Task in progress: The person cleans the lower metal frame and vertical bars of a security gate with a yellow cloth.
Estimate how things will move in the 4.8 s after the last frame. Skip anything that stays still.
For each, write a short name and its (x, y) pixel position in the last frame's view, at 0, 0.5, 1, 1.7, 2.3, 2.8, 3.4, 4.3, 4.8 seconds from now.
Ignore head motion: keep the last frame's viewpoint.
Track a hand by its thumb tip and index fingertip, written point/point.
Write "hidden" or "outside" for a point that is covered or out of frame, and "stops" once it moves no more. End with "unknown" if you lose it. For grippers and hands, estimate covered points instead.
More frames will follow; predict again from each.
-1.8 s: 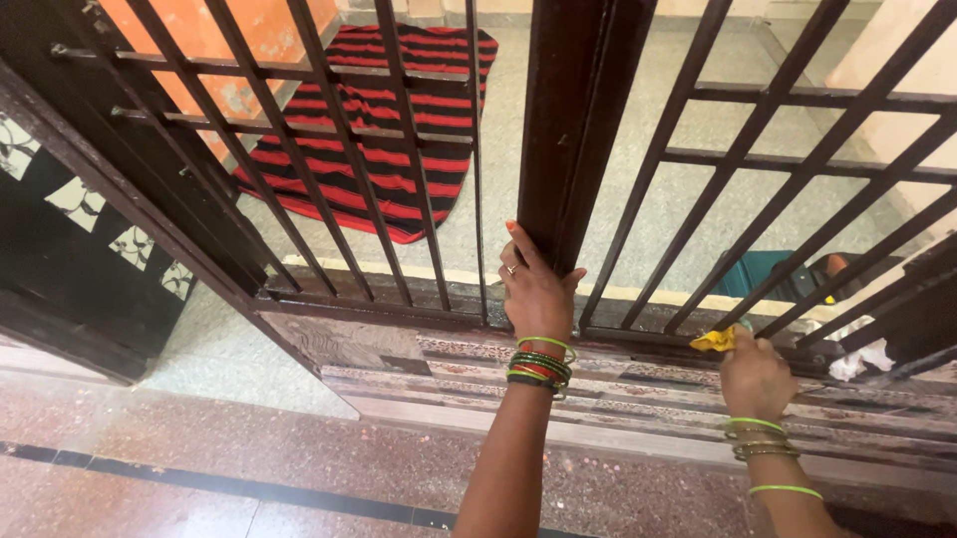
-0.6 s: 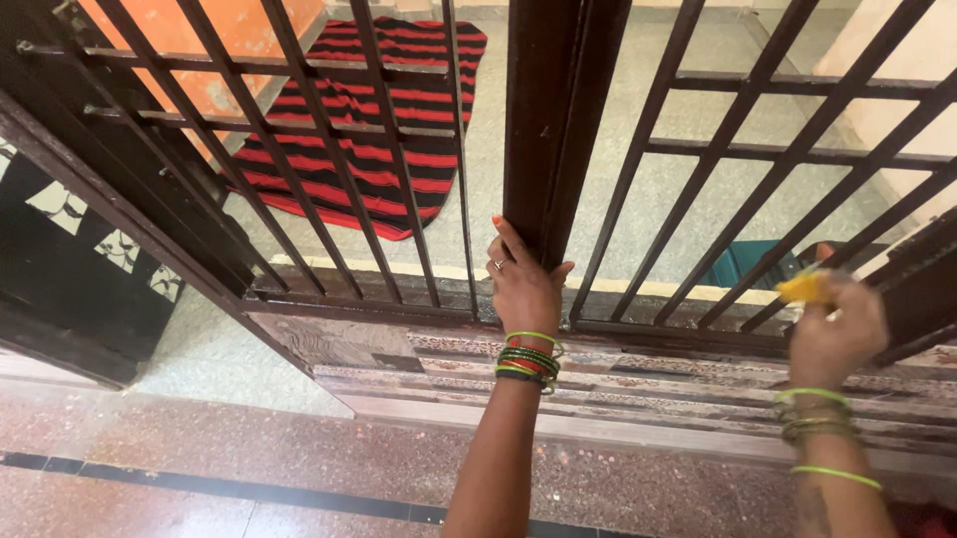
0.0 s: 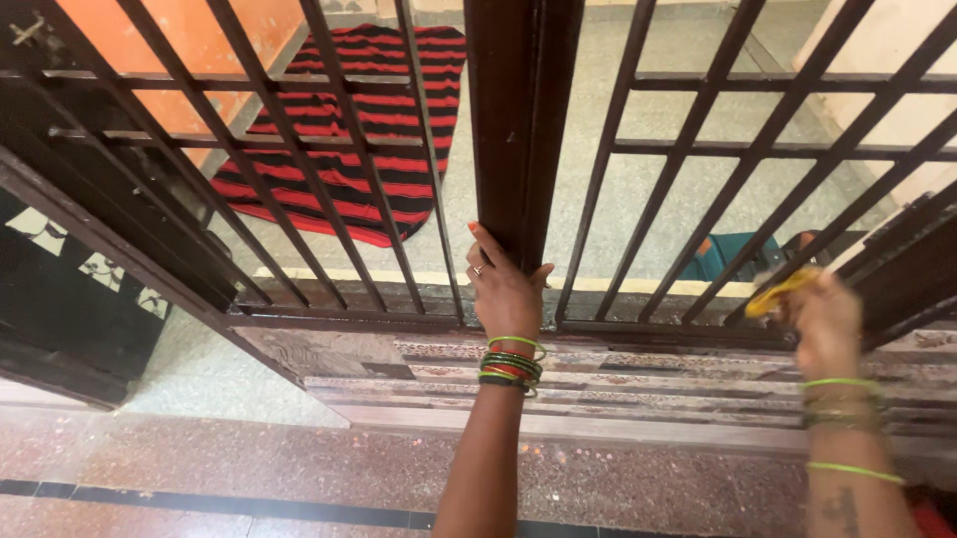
yellow cloth: (781, 293) (814, 251) (825, 336) outside (754, 328) (867, 286) (909, 256) (834, 271) (852, 239)
right hand: (797, 286)/(794, 272) (811, 252)/(817, 235) (812, 332)/(814, 322) (913, 223)/(909, 228) (761, 337)/(763, 331) (888, 285)/(901, 294) (914, 261)/(932, 273) (818, 282)/(837, 266) (842, 256)/(847, 259)

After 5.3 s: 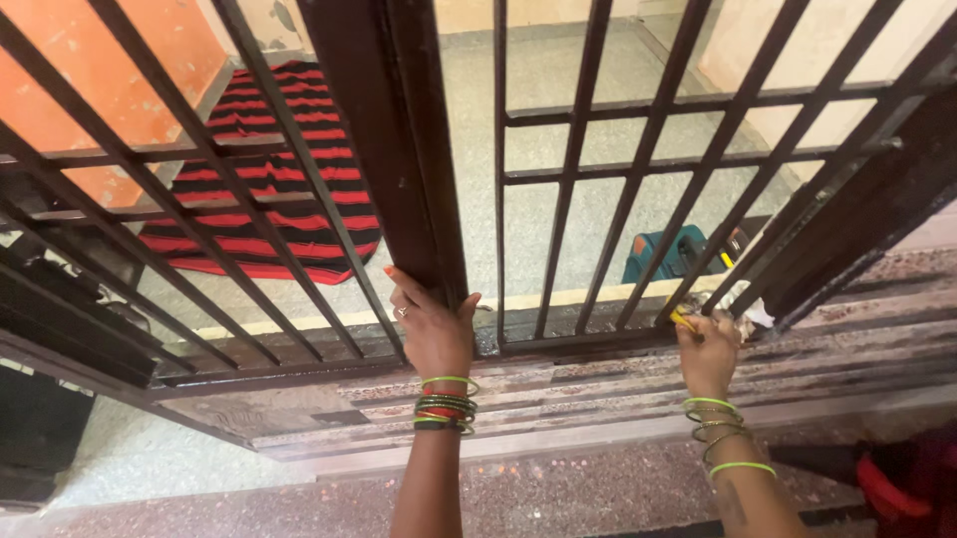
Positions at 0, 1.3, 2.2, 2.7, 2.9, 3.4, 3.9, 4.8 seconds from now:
yellow cloth: (682, 318) (721, 297) (667, 327) (663, 331) (670, 317) (694, 231) (643, 320) (634, 329)
right hand: (680, 326)/(688, 319) (727, 299)/(733, 291) (679, 312)/(682, 299) (660, 334)/(669, 325) (667, 317)/(677, 321) (685, 246)/(691, 243) (642, 334)/(645, 326) (637, 334)/(640, 319)

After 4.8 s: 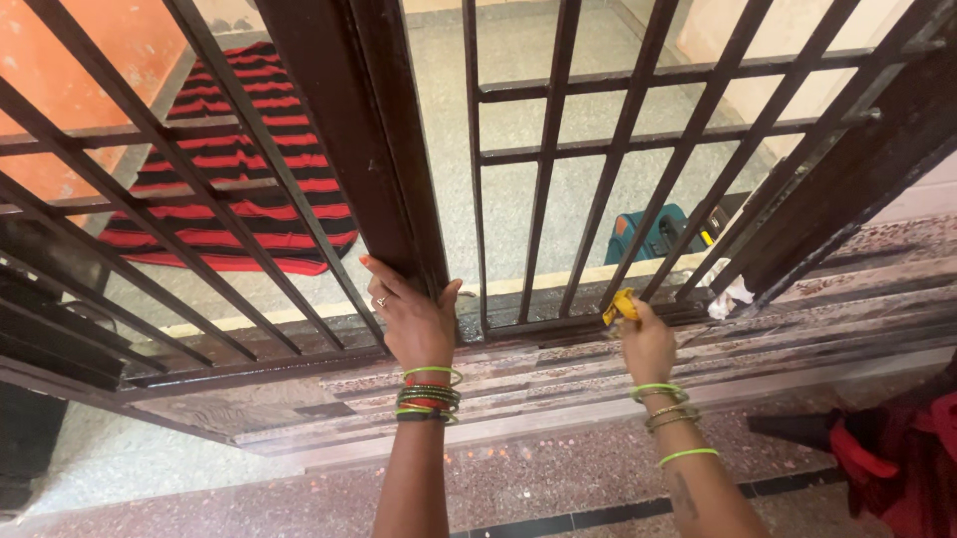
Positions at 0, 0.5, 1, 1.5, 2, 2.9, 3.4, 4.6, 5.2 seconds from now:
yellow cloth: (622, 308) (668, 219) (612, 270) (599, 304) (615, 313) (572, 302) (676, 285) (623, 296) (621, 286)
right hand: (625, 313)/(628, 297) (662, 225)/(662, 205) (607, 286)/(598, 267) (607, 319)/(605, 309) (605, 323)/(615, 305) (568, 339)/(571, 324) (642, 318)/(669, 307) (630, 343)/(632, 311) (716, 320)/(725, 316)

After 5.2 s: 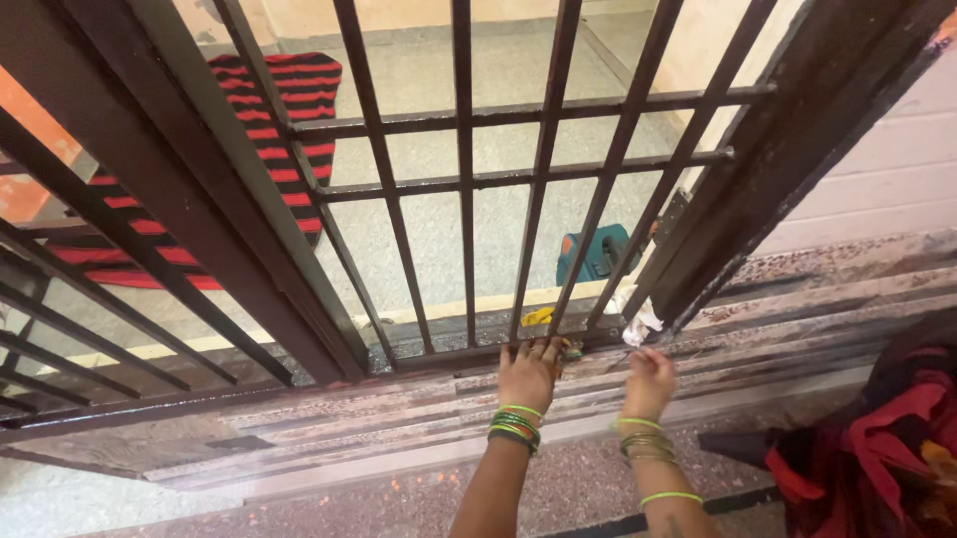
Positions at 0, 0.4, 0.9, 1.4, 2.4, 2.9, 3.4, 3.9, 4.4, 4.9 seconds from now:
yellow cloth: (538, 318) (533, 320) (530, 317) (581, 316) (580, 314) (502, 324) (594, 315) (490, 326) (422, 334) (465, 351)
crumpled white paper: (641, 324) (633, 326) (632, 323) (655, 374) outside outside hidden hidden hidden hidden
left hand: (556, 364)/(555, 335) (550, 365)/(551, 338) (546, 368)/(549, 337) (597, 374)/(598, 336) (592, 367)/(597, 338) (538, 366)/(527, 346) (607, 365)/(610, 340) (502, 376)/(500, 349) (428, 401)/(428, 371) (364, 380)/(367, 355)
right hand: (633, 351)/(644, 347) (633, 312)/(632, 323) (632, 322)/(632, 336) (668, 384)/(662, 379) (745, 420)/(737, 419) (616, 389)/(617, 379) (623, 381)/(623, 349) (512, 379)/(510, 347) (440, 384)/(431, 359) (467, 362)/(470, 358)

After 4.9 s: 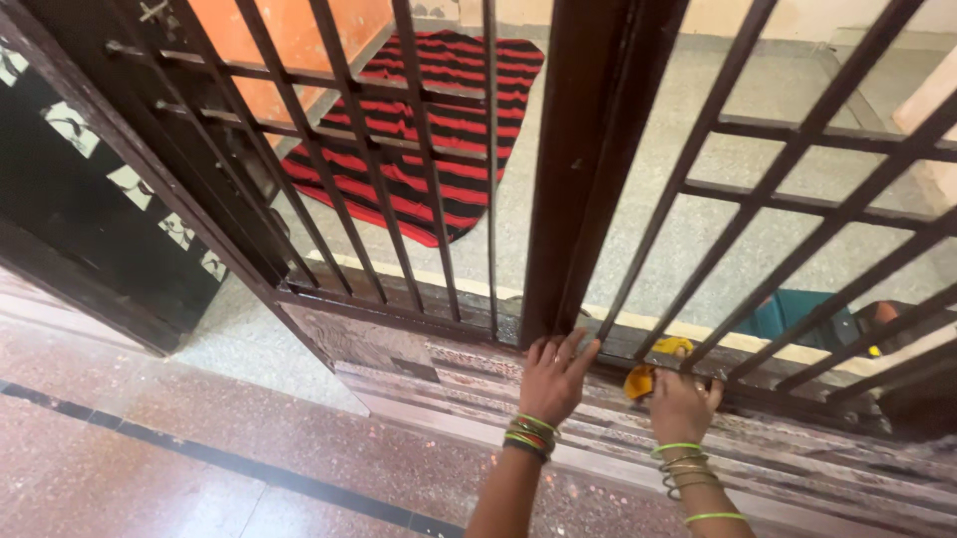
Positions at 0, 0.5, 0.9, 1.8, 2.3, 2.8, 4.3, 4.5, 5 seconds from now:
yellow cloth: (655, 366) (618, 390) (629, 376) (651, 348) (831, 390) (755, 357) outside outside outside
left hand: (574, 358)/(587, 336) (599, 321)/(564, 281) (599, 325)/(567, 286) (593, 317)/(561, 285) (596, 316)/(561, 284) (682, 336)/(643, 291) (671, 330)/(614, 291) stops
right hand: (654, 379)/(658, 376) (624, 389)/(631, 383) (573, 364)/(585, 345) (624, 383)/(634, 378) (784, 415)/(808, 412) (721, 400)/(733, 392) outside outside outside

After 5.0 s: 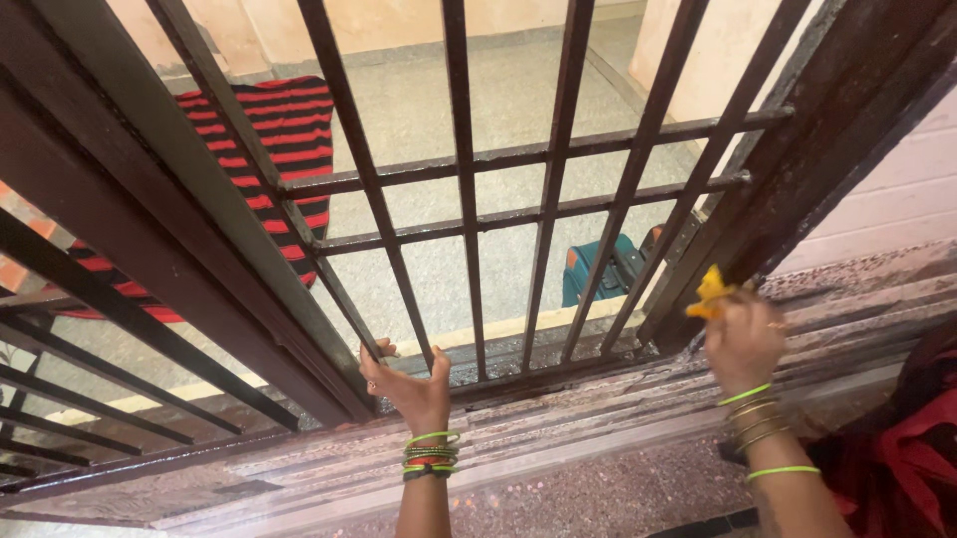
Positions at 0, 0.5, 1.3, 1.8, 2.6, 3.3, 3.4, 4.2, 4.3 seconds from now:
yellow cloth: (707, 294) (717, 265) (659, 347) (754, 138) (753, 234) (646, 364) (656, 315) (648, 313) (641, 328)
right hand: (718, 311)/(726, 303) (720, 285)/(730, 268) (669, 363)/(659, 344) (824, 155)/(820, 157) (774, 252)/(771, 239) (653, 365)/(655, 355) (663, 342)/(669, 330) (673, 341)/(657, 323) (666, 365)/(651, 349)

